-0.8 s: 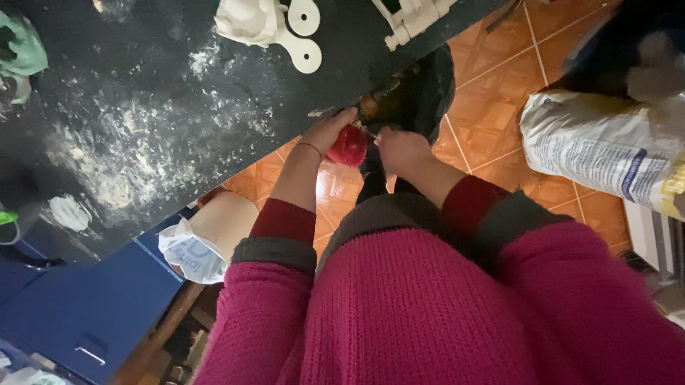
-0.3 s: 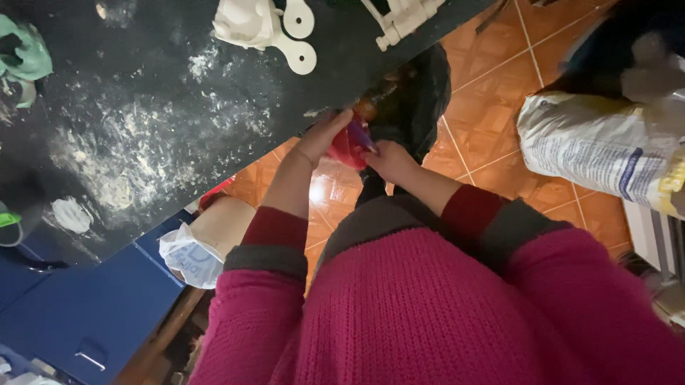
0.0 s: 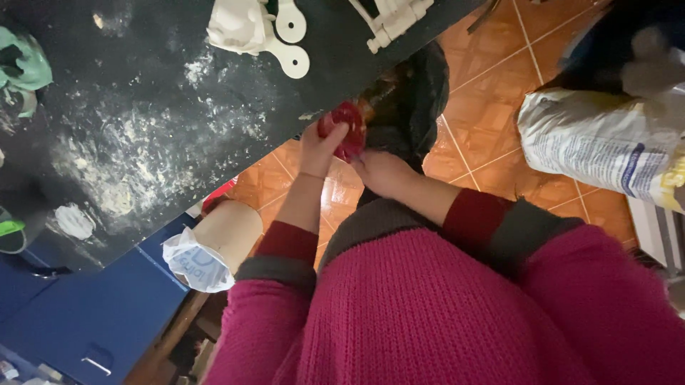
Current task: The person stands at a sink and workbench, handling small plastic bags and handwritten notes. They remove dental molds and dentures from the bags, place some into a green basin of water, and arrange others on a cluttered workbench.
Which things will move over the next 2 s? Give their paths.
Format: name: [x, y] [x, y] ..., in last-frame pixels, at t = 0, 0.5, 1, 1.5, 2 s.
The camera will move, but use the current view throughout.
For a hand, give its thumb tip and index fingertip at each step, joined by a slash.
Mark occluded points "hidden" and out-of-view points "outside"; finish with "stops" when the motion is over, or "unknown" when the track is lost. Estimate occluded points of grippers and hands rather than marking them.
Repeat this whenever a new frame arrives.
red rubber mixing bowl: [345, 130] [341, 146] [337, 154] [347, 137] [339, 151]
purple mixing spatula: [354, 154] [360, 159] [357, 148] [355, 163] [367, 143]
left hand: [346, 127]/[333, 112] [346, 112]/[344, 114] [338, 120]/[329, 112] [339, 122]/[336, 109] [344, 118]/[342, 123]
right hand: [356, 162]/[364, 166] [372, 169]/[373, 161] [366, 159]/[376, 159] [362, 165]/[369, 165] [376, 161]/[382, 159]

